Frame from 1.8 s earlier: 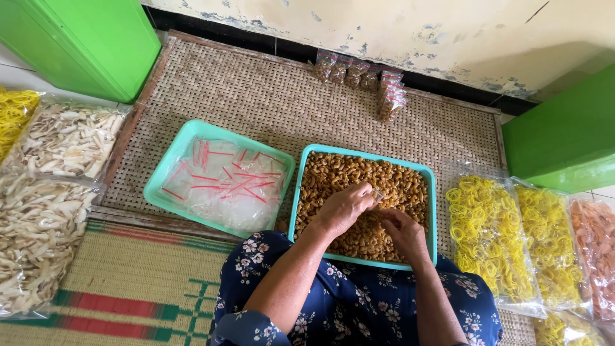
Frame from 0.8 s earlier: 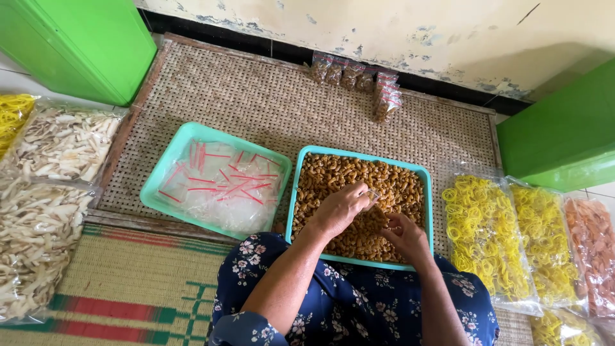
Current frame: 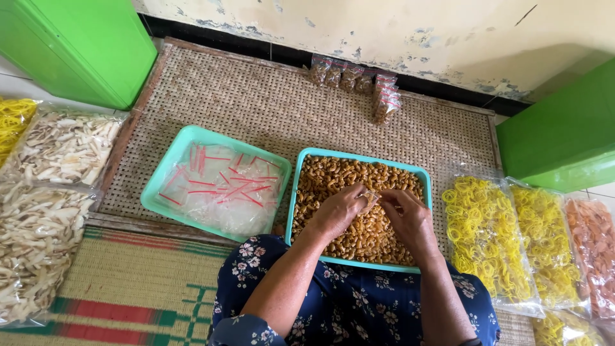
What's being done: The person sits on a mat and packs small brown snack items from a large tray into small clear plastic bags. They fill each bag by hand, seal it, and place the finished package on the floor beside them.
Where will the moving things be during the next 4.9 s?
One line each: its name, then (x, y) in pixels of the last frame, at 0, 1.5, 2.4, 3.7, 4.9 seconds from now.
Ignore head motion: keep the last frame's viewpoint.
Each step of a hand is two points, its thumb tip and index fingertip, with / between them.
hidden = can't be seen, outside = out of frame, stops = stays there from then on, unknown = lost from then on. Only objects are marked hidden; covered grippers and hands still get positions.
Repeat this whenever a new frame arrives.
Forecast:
small clear zip bag of snacks: (370, 200) (381, 176) (377, 179) (380, 170) (425, 51)
left hand: (356, 202)/(360, 208) (366, 197)/(366, 194) (369, 192)/(370, 192) (375, 189)/(378, 188) (356, 186)/(358, 189)
right hand: (381, 203)/(380, 193) (374, 197)/(376, 194) (369, 193)/(366, 195) (374, 198)/(373, 193) (396, 113)/(394, 116)

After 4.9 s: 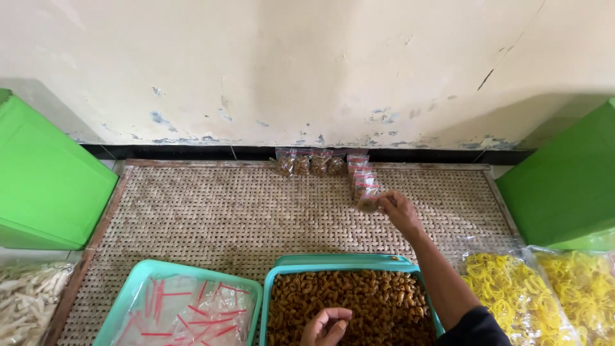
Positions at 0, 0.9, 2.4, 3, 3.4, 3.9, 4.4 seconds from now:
small clear zip bag of snacks: (368, 202) (369, 205) (367, 222) stops
small clear zip bag: hidden hidden hidden (201, 330) (210, 322) outside outside
left hand: (345, 315)/(350, 312) (351, 325)/(358, 320) outside (229, 323)/(211, 331) (203, 322)/(195, 322) outside outside
right hand: (380, 200)/(379, 202) (367, 214)/(379, 196) (404, 270)/(408, 240) outside/(416, 320) outside/(413, 338) outside outside

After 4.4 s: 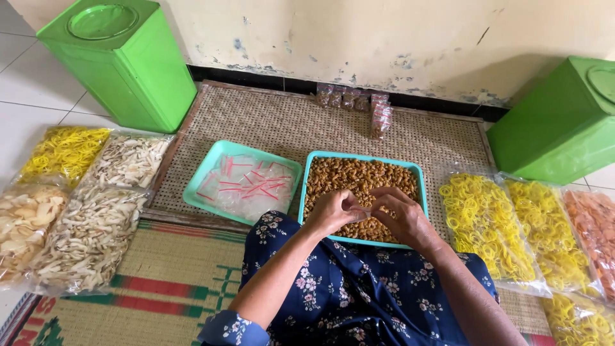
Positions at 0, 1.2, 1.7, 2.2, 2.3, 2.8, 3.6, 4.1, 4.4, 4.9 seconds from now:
small clear zip bag: (360, 212) (363, 210) (369, 206) (367, 191) (365, 188) (369, 189) (367, 196) (367, 194) (368, 197) (368, 189)
left hand: (369, 215)/(357, 211) (361, 210)/(369, 200) (367, 205)/(372, 205) (355, 196)/(360, 197) (356, 193)/(361, 194) (357, 196)/(366, 191) (362, 196)/(365, 198) (359, 192)/(365, 192) (363, 196)/(369, 197) (358, 192)/(364, 193)
right hand: (371, 213)/(370, 210) (370, 211)/(370, 209) (377, 198)/(373, 195) (383, 222)/(386, 198) (381, 225)/(385, 201) (375, 218)/(373, 208) (370, 184)/(363, 182) (370, 189)/(365, 182) (378, 196)/(374, 195) (378, 227)/(380, 207)

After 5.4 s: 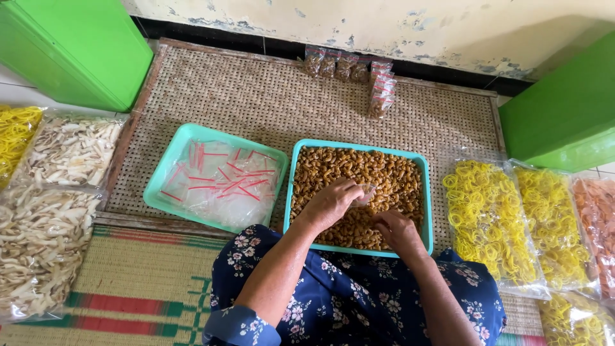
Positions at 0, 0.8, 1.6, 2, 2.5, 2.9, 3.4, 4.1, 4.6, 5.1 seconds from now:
small clear zip bag: (366, 194) (362, 190) (364, 199) (364, 193) (363, 193) (364, 196) (363, 193) (373, 194) (381, 195) (367, 201)
left hand: (353, 196)/(359, 198) (350, 190)/(357, 193) (355, 196)/(370, 195) (352, 195)/(355, 200) (353, 195)/(358, 195) (353, 198)/(358, 199) (352, 194)/(360, 196) (366, 197)/(365, 202) (372, 199)/(371, 205) (354, 201)/(360, 202)
right hand: (375, 224)/(371, 218) (382, 204)/(376, 200) (365, 205)/(364, 197) (382, 204)/(390, 178) (375, 207)/(373, 198) (386, 202)/(383, 196) (382, 198)/(380, 184) (373, 232)/(374, 216) (372, 226)/(370, 217) (379, 223)/(376, 216)

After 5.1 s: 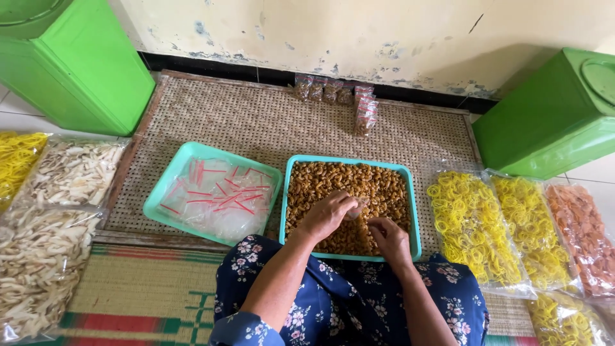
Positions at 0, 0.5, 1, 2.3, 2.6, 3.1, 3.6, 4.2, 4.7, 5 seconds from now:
small clear zip bag: (357, 207) (351, 207) (351, 191) (353, 195) stops
left hand: (345, 207)/(351, 208) (343, 204)/(350, 206) (343, 192)/(345, 191) (343, 197)/(348, 198) (343, 201)/(346, 203) (341, 200)/(346, 202) (346, 206)/(348, 208) stops
right hand: (369, 229)/(367, 222) (356, 201)/(353, 193) (361, 244)/(362, 221) (368, 222)/(374, 204) (359, 222)/(358, 209) (357, 223)/(355, 213) (366, 197)/(363, 190) (383, 239)/(387, 222) (367, 234)/(364, 225) (366, 230)/(362, 224)

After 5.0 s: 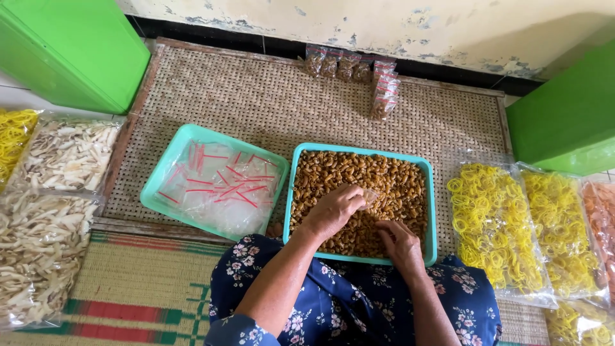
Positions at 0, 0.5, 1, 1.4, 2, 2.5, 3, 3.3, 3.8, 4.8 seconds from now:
right hand: (378, 231)/(375, 224) (373, 199)/(370, 187) (381, 244)/(389, 221) (373, 224)/(374, 207) (383, 202)/(380, 187) (393, 233)/(402, 212) (377, 221)/(380, 202) (379, 221)/(378, 210) (372, 197)/(367, 186) (375, 224)/(375, 216)

